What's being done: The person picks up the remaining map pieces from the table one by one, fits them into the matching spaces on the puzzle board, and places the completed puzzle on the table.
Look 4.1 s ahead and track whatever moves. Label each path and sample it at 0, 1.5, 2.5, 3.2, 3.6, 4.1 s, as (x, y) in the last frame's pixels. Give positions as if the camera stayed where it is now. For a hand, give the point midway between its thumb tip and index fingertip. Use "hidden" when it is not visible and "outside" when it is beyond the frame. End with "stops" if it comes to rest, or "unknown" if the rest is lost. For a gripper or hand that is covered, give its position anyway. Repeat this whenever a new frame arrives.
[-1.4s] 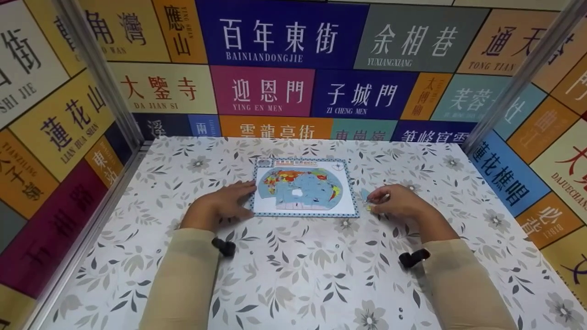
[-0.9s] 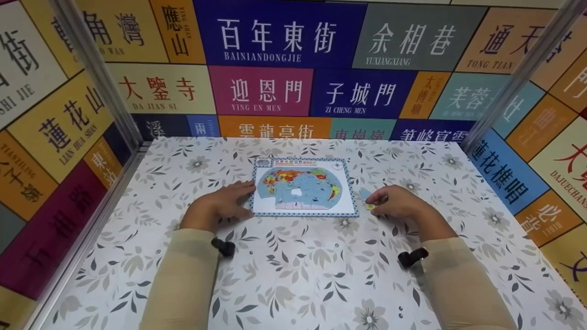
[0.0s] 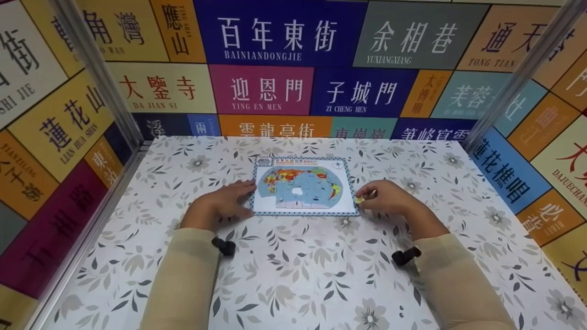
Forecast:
yellow and blue map puzzle piece: (360, 199) (304, 191) (296, 191) stops
right hand: (364, 198) (309, 189) (302, 187) stops

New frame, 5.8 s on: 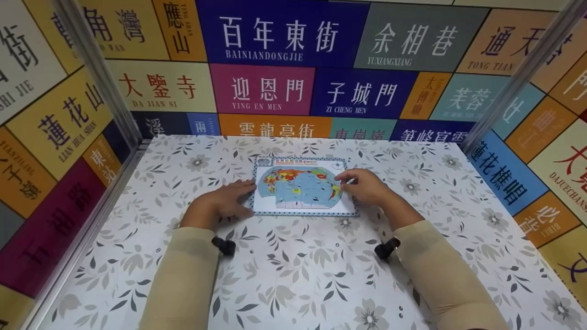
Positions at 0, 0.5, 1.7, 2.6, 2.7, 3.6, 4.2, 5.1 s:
light blue map puzzle piece: (366, 193) (366, 193) (365, 194) (356, 190) (352, 190) (317, 191) (294, 189) (271, 195)
right hand: (344, 178) (366, 178) (369, 191) (362, 188) (358, 188) (324, 188) (302, 186) (278, 192)

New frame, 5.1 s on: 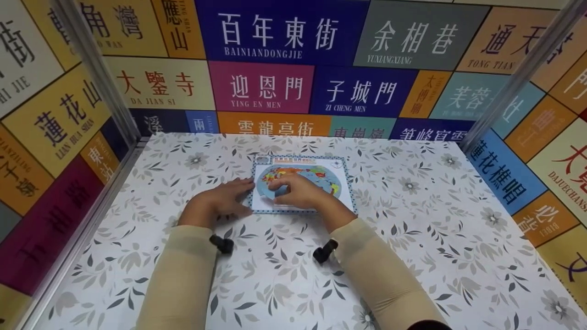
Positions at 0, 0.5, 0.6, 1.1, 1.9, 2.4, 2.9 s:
right hand: (277, 191) (276, 195) (276, 196) (276, 196) (275, 197) (278, 193) (290, 179)

